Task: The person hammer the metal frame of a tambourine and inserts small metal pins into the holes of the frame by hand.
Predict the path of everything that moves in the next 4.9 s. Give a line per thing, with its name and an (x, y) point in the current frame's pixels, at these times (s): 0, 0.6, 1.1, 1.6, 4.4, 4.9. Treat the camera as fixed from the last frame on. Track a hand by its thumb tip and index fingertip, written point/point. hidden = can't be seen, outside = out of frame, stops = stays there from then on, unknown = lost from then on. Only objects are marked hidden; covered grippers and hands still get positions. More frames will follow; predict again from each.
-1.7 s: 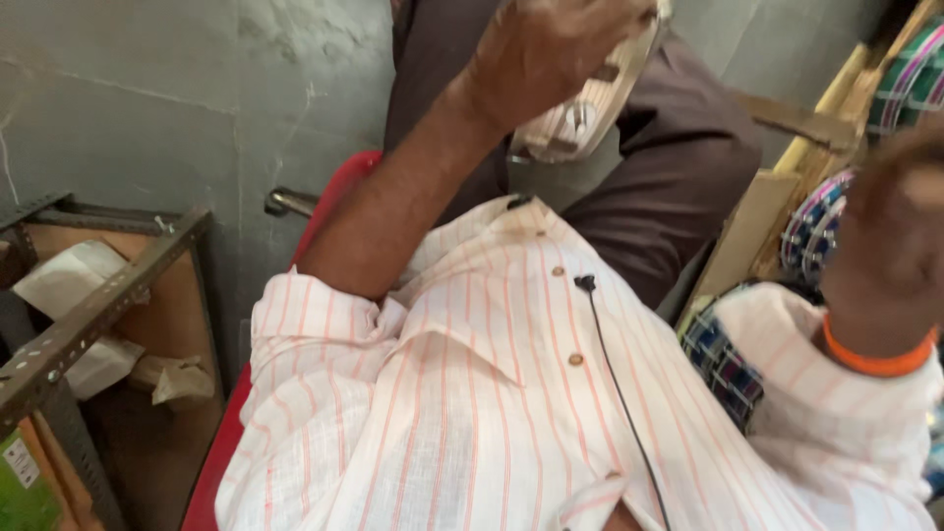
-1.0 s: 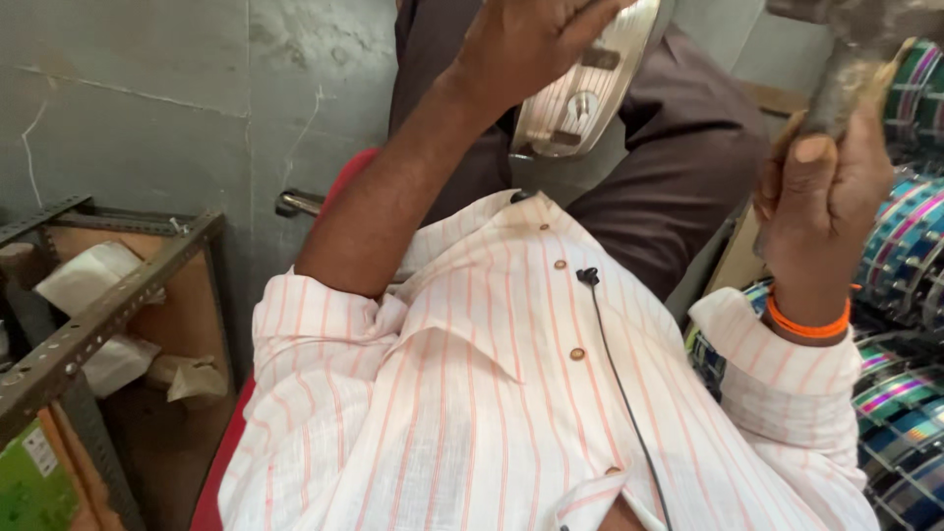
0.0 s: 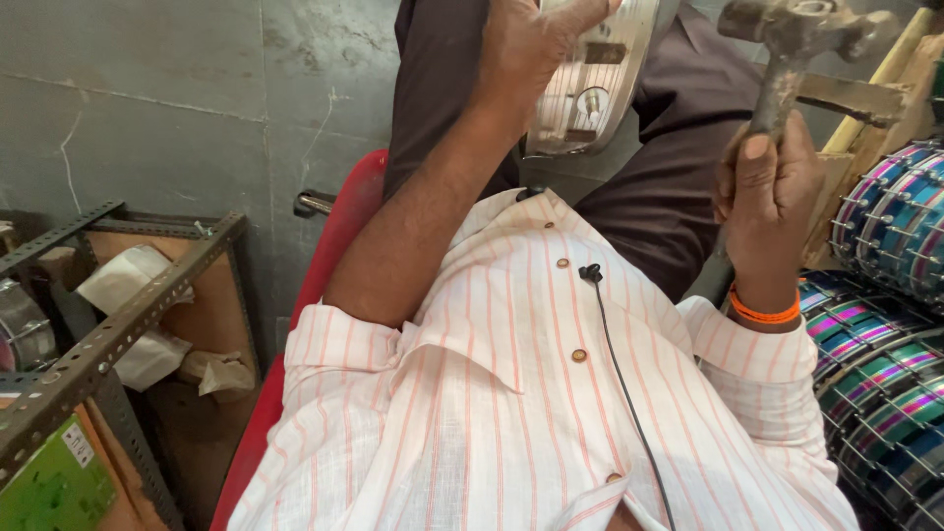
shiny metal tambourine frame: (593, 66) (584, 63) (593, 67) (594, 67) (628, 69) (622, 66)
metal ball-peen hammer: (779, 86) (743, 102) (730, 65) (685, 52) (757, 86) (752, 91)
left hand: (606, 4)/(584, 13) outside (609, 7)/(593, 11) (592, 11)/(584, 2) (614, 33)/(641, 1) (621, 34)/(646, 3)
right hand: (763, 139)/(743, 164) (732, 150)/(714, 172) (701, 104)/(698, 117) (631, 46)/(663, 68) (760, 147)/(785, 134) (745, 152)/(780, 123)

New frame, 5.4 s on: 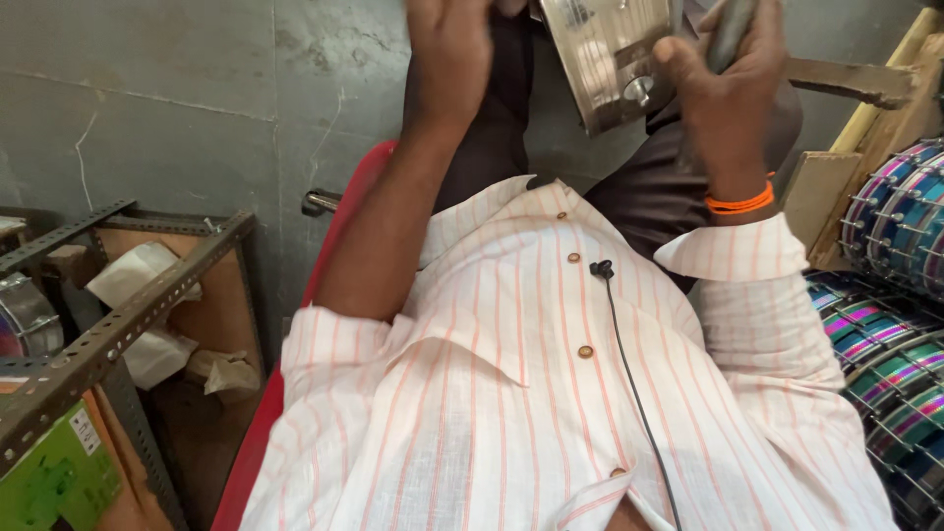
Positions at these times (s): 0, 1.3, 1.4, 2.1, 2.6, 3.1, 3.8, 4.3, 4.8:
shiny metal tambourine frame: (612, 52) (684, 39) (681, 47) (655, 59) (657, 65) (656, 70) (633, 71) (640, 58) (584, 8)
metal ball-peen hammer: (729, 32) (831, 14) (833, 11) (779, 27) (780, 31) (781, 31) (742, 28) (723, 92) outside
left hand: (489, 4)/(491, 27) (711, 101)/(707, 73) (713, 103)/(709, 77) (666, 103)/(661, 88) (666, 102)/(665, 80) (671, 97)/(667, 71) (621, 24)/(609, 53) outside/(594, 28) outside
right hand: (662, 44)/(712, 33) (785, 10)/(797, 14) (791, 9)/(803, 16) (742, 6)/(747, 22) (743, 9)/(753, 20) (746, 2)/(751, 31) (686, 10)/(710, 44) outside/(716, 8) (613, 15)/outside

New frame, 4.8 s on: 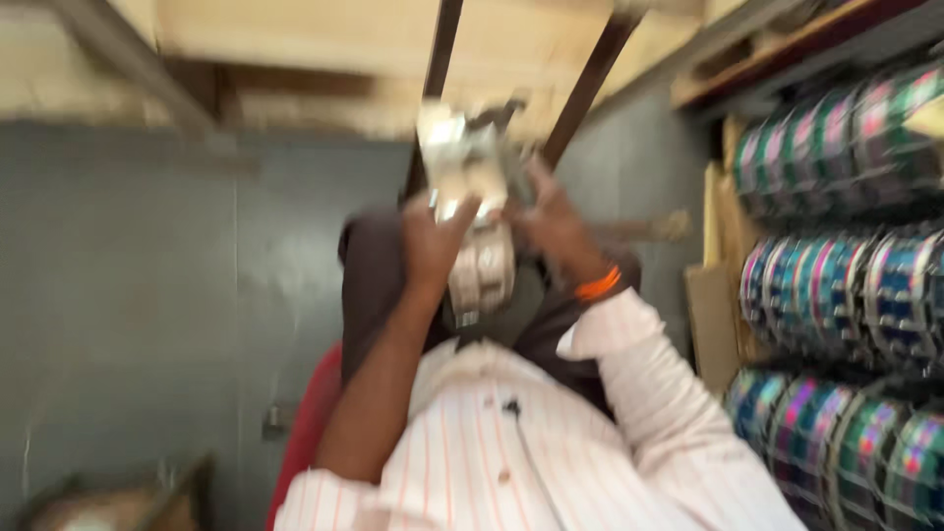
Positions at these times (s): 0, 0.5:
right hand: (489, 207)/(517, 160) (493, 217)/(508, 192)

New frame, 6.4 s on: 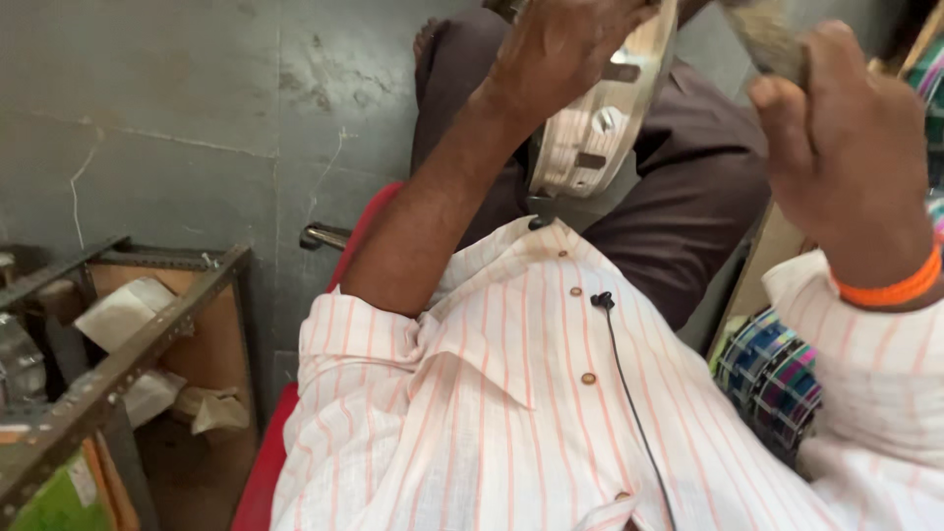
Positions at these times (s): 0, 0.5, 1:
metal ball-peen hammer: (767, 37) (865, 26) (806, 36)
left hand: (631, 12)/outside (627, 15)/outside (618, 35)/outside
right hand: (759, 93)/(809, 81) (823, 108)/(846, 59) (804, 71)/(831, 81)

